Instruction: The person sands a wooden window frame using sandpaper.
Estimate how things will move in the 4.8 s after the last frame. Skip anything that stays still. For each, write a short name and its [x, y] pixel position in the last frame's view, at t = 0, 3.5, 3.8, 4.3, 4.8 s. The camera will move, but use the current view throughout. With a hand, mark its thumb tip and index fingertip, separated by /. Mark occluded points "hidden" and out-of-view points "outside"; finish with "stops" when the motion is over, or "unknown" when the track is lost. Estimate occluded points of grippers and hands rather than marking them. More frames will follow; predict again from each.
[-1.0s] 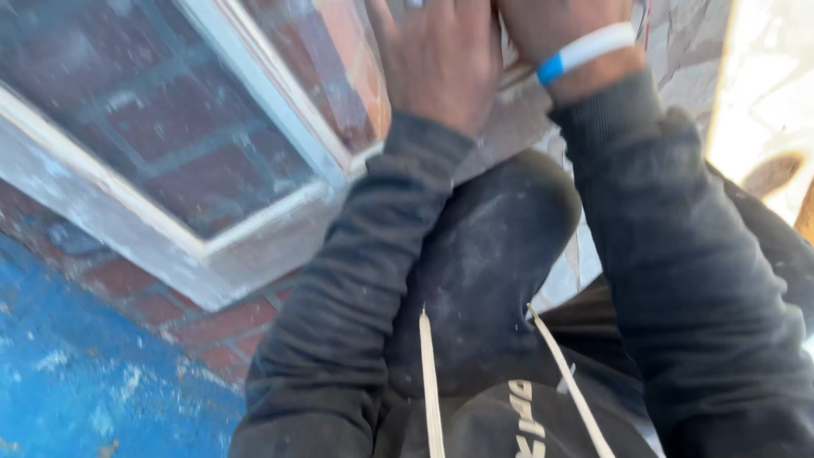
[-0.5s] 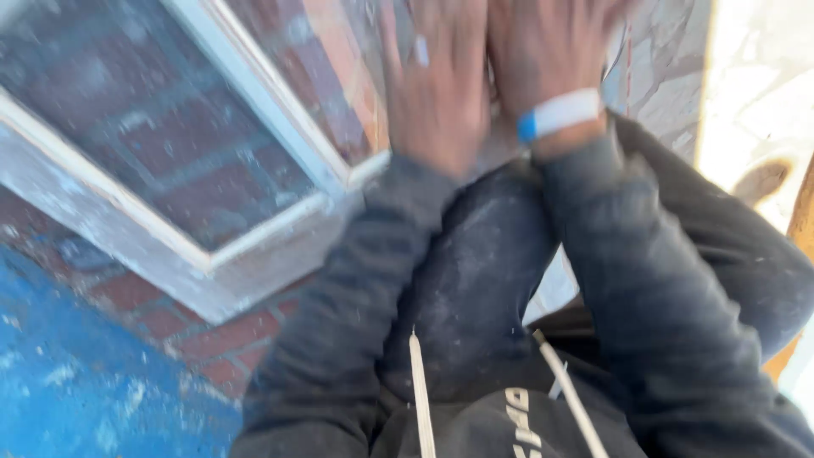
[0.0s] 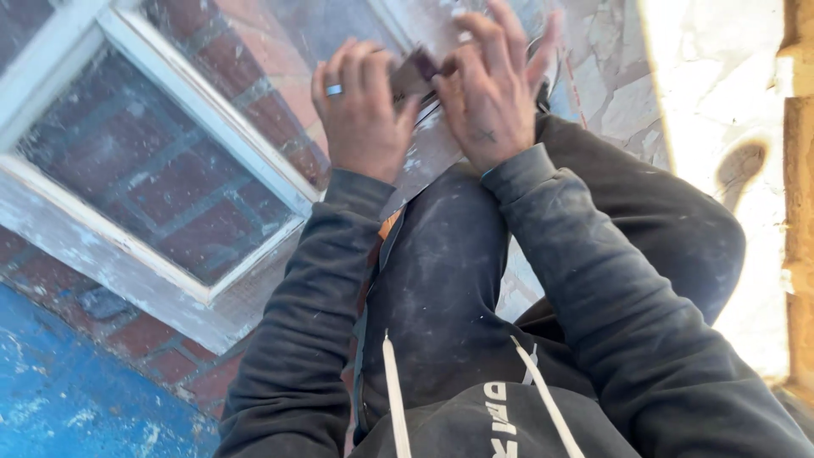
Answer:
folded dark brown sandpaper: [413, 76] outside [756, 132] [642, 183] [640, 182]
right hand: [445, 85]/[456, 74] [780, 180]/outside [768, 152]/[763, 108] [745, 166]/[722, 124] [689, 215]/[685, 181]

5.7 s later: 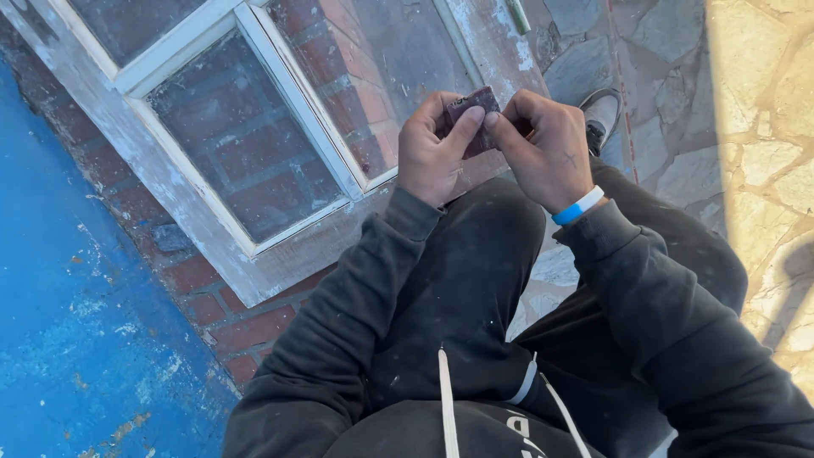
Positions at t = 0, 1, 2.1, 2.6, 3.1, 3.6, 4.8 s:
folded dark brown sandpaper: [472, 121] [450, 101] [454, 81] [451, 87] hidden hidden [444, 98]
left hand: [474, 112]/[473, 110] [469, 108]/[437, 90] [457, 95]/[452, 80] [442, 92]/[443, 86] [428, 78]/[431, 73] unknown
right hand: [491, 119]/[505, 129] [505, 86]/[514, 49] [463, 106]/[501, 55] [457, 103]/[479, 58] [463, 111]/[487, 36] [463, 96]/[481, 26] [443, 105]/[446, 97]

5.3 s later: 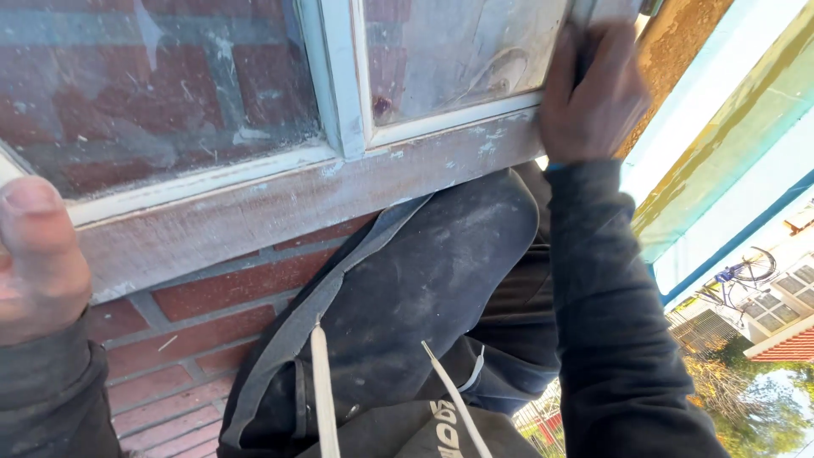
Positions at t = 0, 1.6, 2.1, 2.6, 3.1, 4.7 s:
folded dark brown sandpaper: [585, 51] [573, 45] hidden hidden outside [613, 47]
left hand: [86, 200]/[93, 141] [68, 194]/[31, 141] [109, 212]/[42, 155] [112, 199]/[95, 161] [98, 197]/[100, 159] [93, 216]/[39, 154]
right hand: [566, 50]/[587, 55] [554, 13]/[586, 27] unknown

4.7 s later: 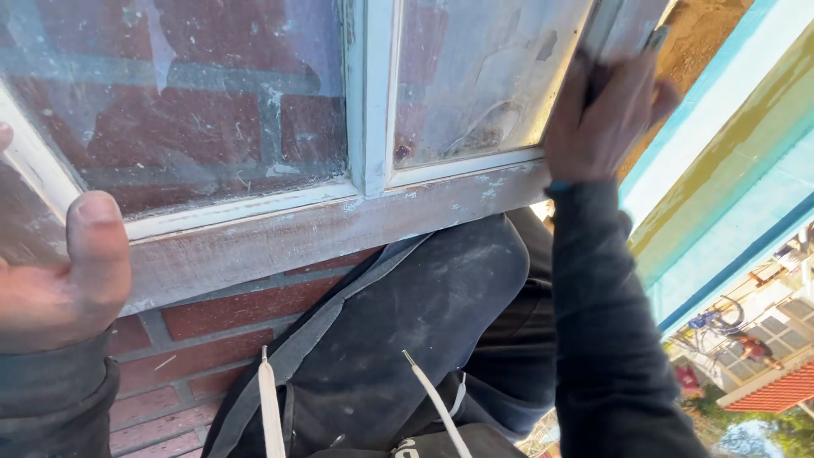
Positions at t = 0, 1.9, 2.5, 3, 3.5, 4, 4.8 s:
folded dark brown sandpaper: [596, 80] hidden outside outside outside outside hidden
left hand: [110, 210]/[59, 147] [104, 209]/[14, 163] [124, 214]/[22, 169] [127, 214]/[33, 168] [102, 213]/[12, 177] [107, 213]/[17, 176] [122, 204]/[35, 160]
right hand: [583, 41]/[606, 49] outside outside outside outside outside unknown

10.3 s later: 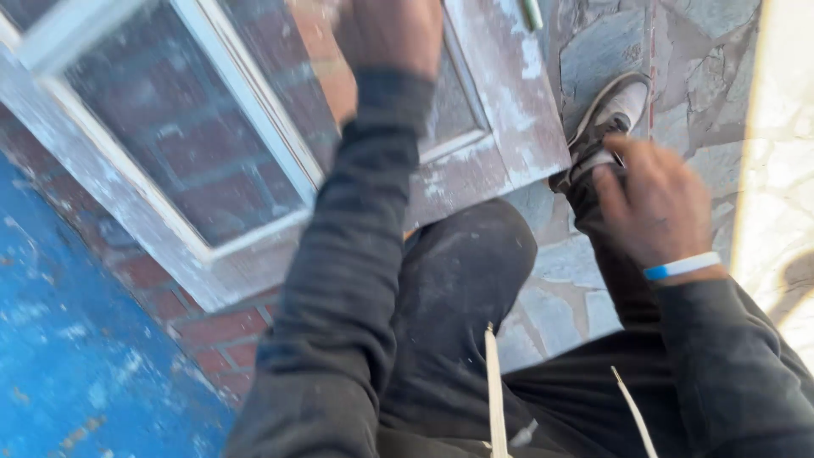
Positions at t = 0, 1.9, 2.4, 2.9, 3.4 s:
right hand: [596, 174]/[608, 147] [566, 242]/[566, 204] [590, 206]/[607, 143] [479, 204]/[485, 128] [476, 210]/[480, 141]

